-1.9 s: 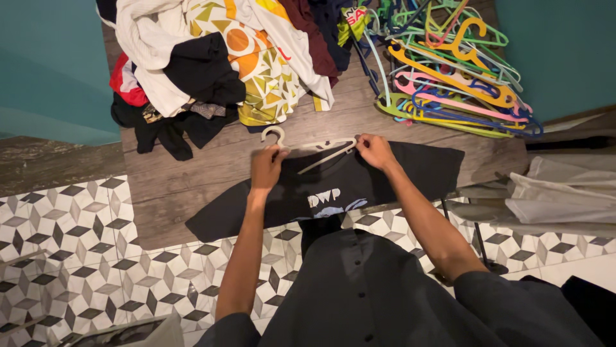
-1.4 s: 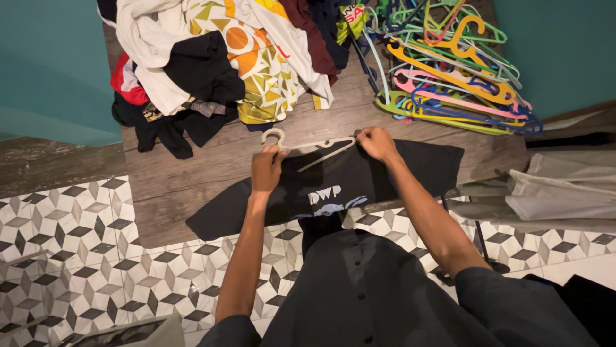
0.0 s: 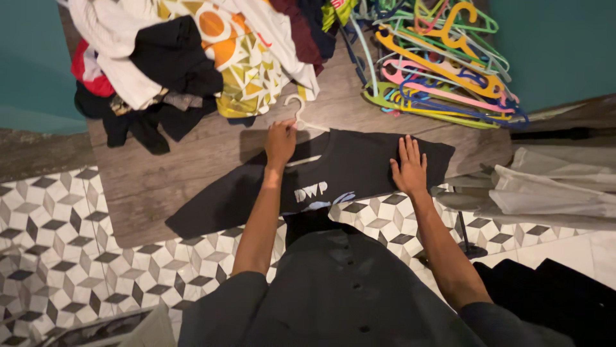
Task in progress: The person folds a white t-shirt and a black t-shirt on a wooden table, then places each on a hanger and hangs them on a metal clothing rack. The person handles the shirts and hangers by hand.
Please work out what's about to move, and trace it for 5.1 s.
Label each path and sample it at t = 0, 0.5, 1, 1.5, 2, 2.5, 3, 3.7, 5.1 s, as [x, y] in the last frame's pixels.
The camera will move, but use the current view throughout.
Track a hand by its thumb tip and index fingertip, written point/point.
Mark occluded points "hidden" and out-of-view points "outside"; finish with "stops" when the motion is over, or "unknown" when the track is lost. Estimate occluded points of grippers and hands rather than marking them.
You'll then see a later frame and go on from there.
black DWP t-shirt: [314, 188] [307, 192] [304, 195] [305, 192] [301, 189] [288, 184] [260, 177] [214, 148] [272, 33]
white plastic hanger: [300, 130] [297, 132] [297, 132] [297, 132] [289, 131] [277, 106] outside hidden hidden
left hand: [295, 126]/[294, 122] [250, 183]/[233, 168] [212, 195]/[188, 183] [260, 158]/[251, 147] [266, 144]/[265, 141] [242, 127]/[240, 120] [86, 44]/[79, 23] unknown
right hand: [393, 160]/[402, 138] [350, 157]/[358, 134] [338, 166]/[344, 141] [339, 163]/[344, 139] [340, 163]/[348, 137] [342, 141]/[359, 112] [375, 72]/[430, 4] outside unknown

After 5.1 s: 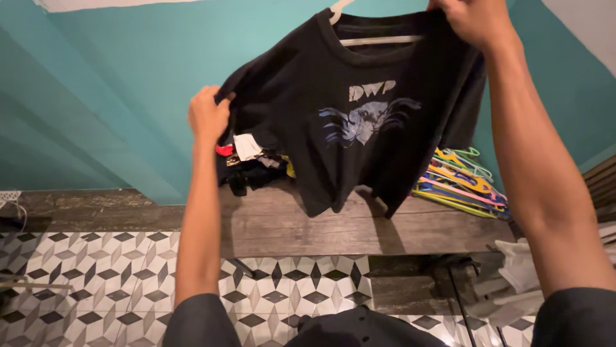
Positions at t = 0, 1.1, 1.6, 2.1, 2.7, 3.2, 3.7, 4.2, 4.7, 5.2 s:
black DWP t-shirt: [358, 118] [457, 227] outside outside outside outside outside outside outside outside
white plastic hanger: [371, 12] [559, 144] outside outside outside outside outside hidden hidden hidden
left hand: [231, 93]/[223, 90] [406, 154]/[407, 140] [494, 337]/[489, 321] outside outside outside outside outside outside outside
right hand: outside/[439, 4] [590, 166]/[591, 163] outside outside outside outside outside outside outside outside

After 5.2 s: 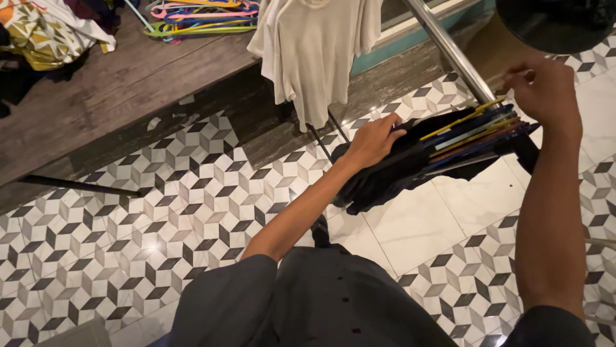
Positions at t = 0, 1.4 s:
black DWP t-shirt: [414, 135] [401, 149]
left hand: [403, 131]/[396, 123] [356, 177]/[359, 162]
right hand: [512, 79]/[509, 74] [500, 94]/[496, 86]

